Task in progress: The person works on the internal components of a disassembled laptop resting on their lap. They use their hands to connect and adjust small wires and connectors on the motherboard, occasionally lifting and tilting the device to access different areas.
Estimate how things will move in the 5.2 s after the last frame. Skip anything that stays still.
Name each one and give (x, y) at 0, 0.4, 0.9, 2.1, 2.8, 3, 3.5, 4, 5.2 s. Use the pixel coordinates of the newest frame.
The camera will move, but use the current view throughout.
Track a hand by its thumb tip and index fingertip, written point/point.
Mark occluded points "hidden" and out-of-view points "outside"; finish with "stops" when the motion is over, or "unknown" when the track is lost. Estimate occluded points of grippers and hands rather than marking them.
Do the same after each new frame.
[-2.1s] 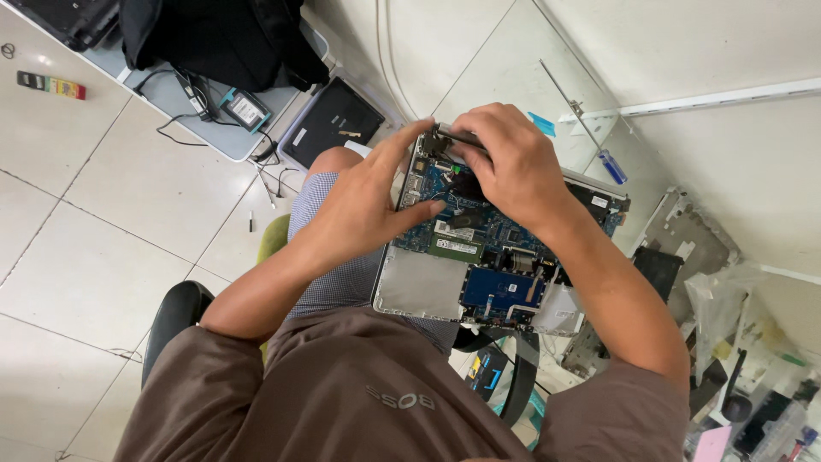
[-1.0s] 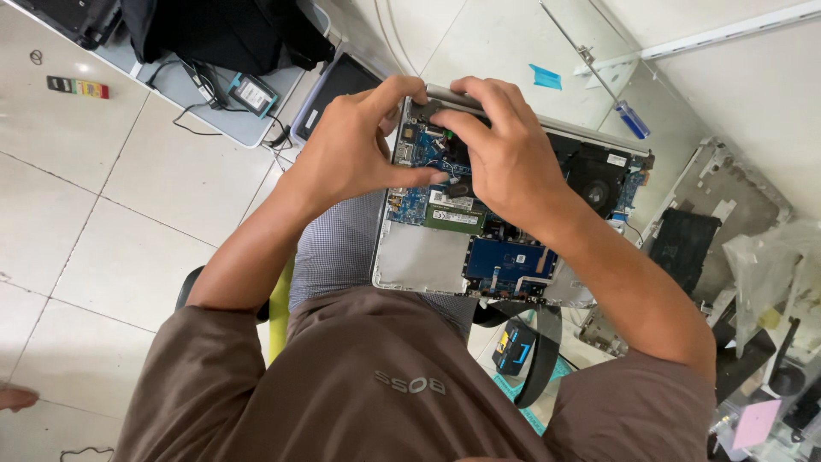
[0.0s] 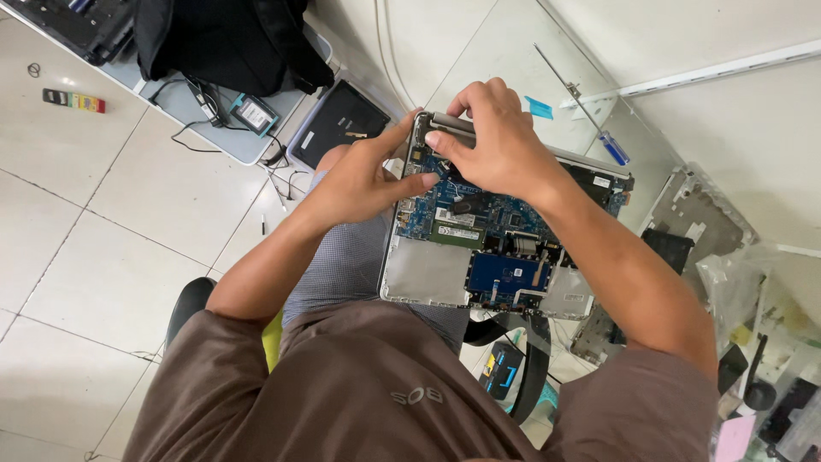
open silver laptop with exposed motherboard: (504, 221) (504, 226) (501, 228) (487, 221) (484, 216) (480, 212) (468, 206) (466, 204) (471, 209)
left hand: (432, 180)/(415, 110) (432, 196)/(402, 105) (435, 245)/(411, 141) (422, 122)/(430, 106) (422, 123)/(432, 114) (417, 122)/(429, 112) (413, 121)/(431, 105) (412, 121)/(430, 106) (421, 128)/(426, 114)
right hand: (434, 139)/(454, 120) (467, 130)/(467, 102) (431, 146)/(435, 123) (440, 130)/(452, 137) (444, 132)/(451, 141) (439, 127)/(451, 135) (477, 99)/(484, 132) (466, 92)/(472, 136) (467, 113)/(473, 127)

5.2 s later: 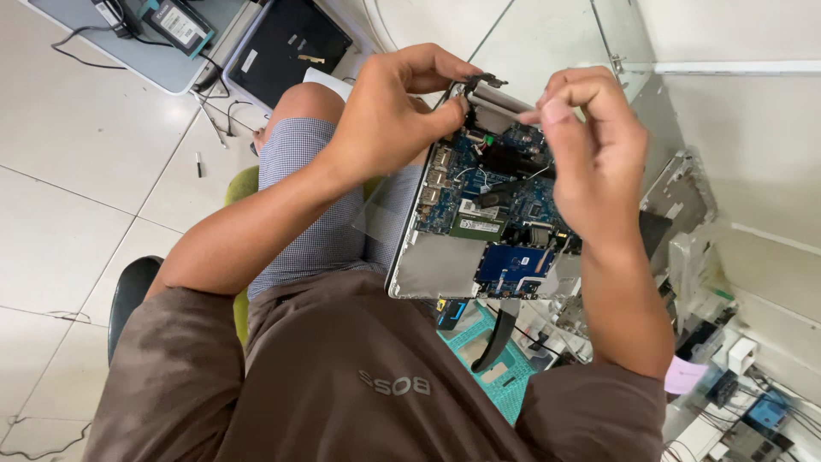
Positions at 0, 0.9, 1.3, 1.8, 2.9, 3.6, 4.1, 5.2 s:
open silver laptop with exposed motherboard: (513, 208) (557, 235) (567, 231) (554, 215) (512, 239) (518, 265) (510, 263) (504, 270)
left hand: (462, 101)/(471, 83) (501, 131)/(473, 99) (515, 135)/(492, 132) (406, 187)/(388, 174) (443, 357)/(420, 358) (409, 298)/(373, 242) (406, 300)/(369, 245) (385, 264)/(375, 237)
right hand: (553, 105)/(547, 118) (498, 140)/(494, 108) (512, 151)/(506, 142) (625, 168)/(615, 194) (575, 245)/(602, 229) (422, 271)/(420, 269) (407, 262)/(414, 264) (408, 255)/(415, 262)

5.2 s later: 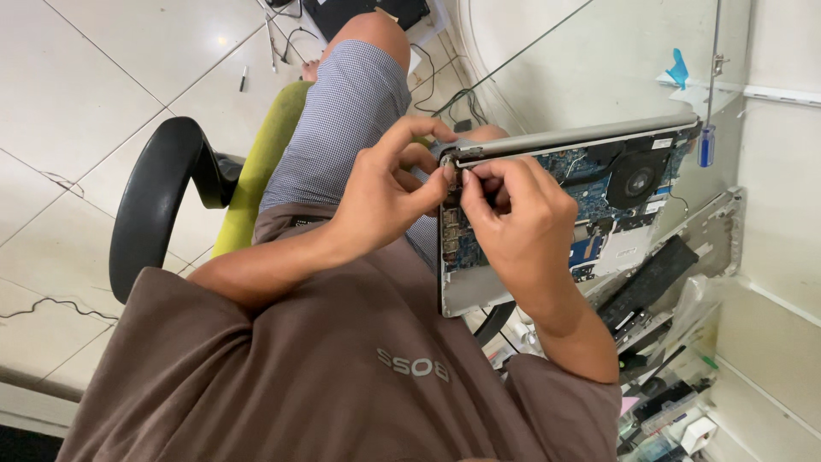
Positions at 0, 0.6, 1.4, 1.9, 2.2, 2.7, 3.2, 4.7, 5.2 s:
open silver laptop with exposed motherboard: (564, 210) (555, 202) (550, 197) (562, 191) (562, 186) (557, 179) (561, 167) stops
left hand: (446, 172)/(450, 137) (448, 168)/(455, 139) (452, 162)/(460, 135) (456, 164)/(456, 145) (457, 165)/(452, 152) (456, 163)/(456, 148) (451, 167)/(451, 152) (451, 169)/(433, 160) (451, 170)/(438, 161)
right hand: (473, 168)/(479, 175) (471, 167)/(476, 172) (472, 163)/(482, 175) (480, 166)/(593, 118) (476, 161)/(572, 103) (475, 166)/(562, 94) (472, 171)/(550, 77) (466, 170)/(552, 99) (466, 171)/(548, 96)

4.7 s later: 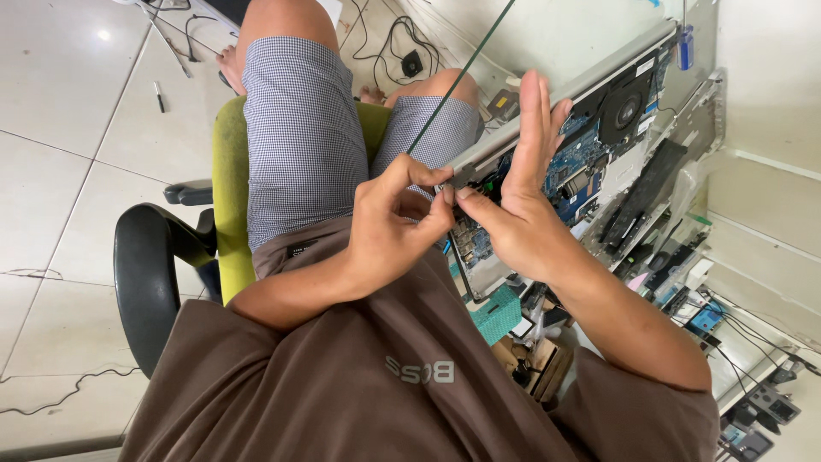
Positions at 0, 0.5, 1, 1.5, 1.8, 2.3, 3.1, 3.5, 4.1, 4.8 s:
left hand: (447, 193)/(427, 192) (447, 194)/(432, 191) (446, 193)/(431, 192) (444, 194)/(432, 191) (444, 193)/(431, 190) (446, 193)/(433, 191) (444, 194)/(440, 186) (443, 193)/(429, 188) (445, 198)/(434, 185) (458, 216)/(431, 172)
right hand: (461, 185)/(533, 89) (462, 187)/(528, 86) (462, 186)/(522, 87) (467, 189)/(519, 81) (465, 190)/(527, 85) (462, 187)/(522, 87) (469, 191)/(489, 78) (465, 190)/(522, 80) (468, 189)/(491, 82) (546, 201)/(547, 149)

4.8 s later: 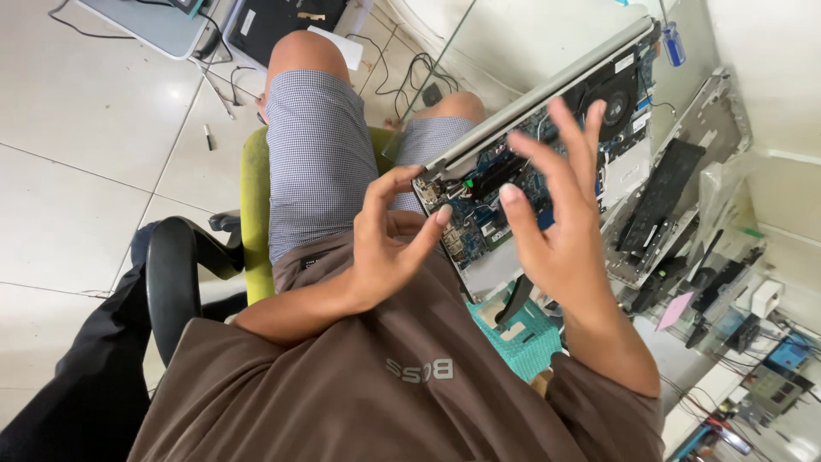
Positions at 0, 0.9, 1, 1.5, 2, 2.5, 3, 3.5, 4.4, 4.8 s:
open silver laptop with exposed motherboard: (541, 160) (546, 137) (545, 127) (549, 111) (579, 121) (580, 113) (575, 110) (574, 105) (558, 104) (567, 103)
left hand: (440, 215)/(412, 173) (446, 111)/(432, 38) (448, 86)/(433, 9) (491, 8)/outside outside outside outside outside outside outside
right hand: (508, 188)/(510, 142) (614, 188)/(645, 170) (616, 185)/(646, 165) (616, 196)/(619, 191) outside outside outside outside outside outside

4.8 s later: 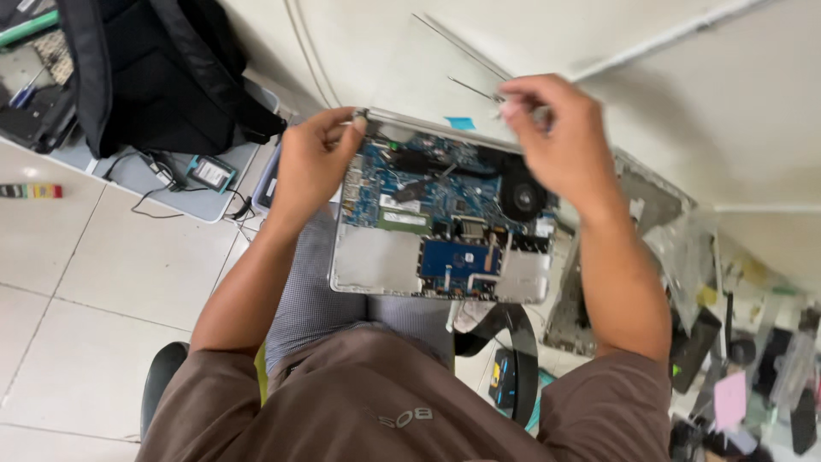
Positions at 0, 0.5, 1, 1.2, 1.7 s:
open silver laptop with exposed motherboard: (449, 209) (455, 217) (447, 230) stops
left hand: (361, 123)/(358, 117) (331, 255)/(294, 231) (332, 274)/(324, 248) (317, 261)/(313, 235) (333, 266)/(314, 225)
right hand: (509, 112)/(501, 90) (563, 313)/(559, 300) (525, 323)/(545, 302) (510, 336)/(527, 312) (517, 335)/(524, 314)

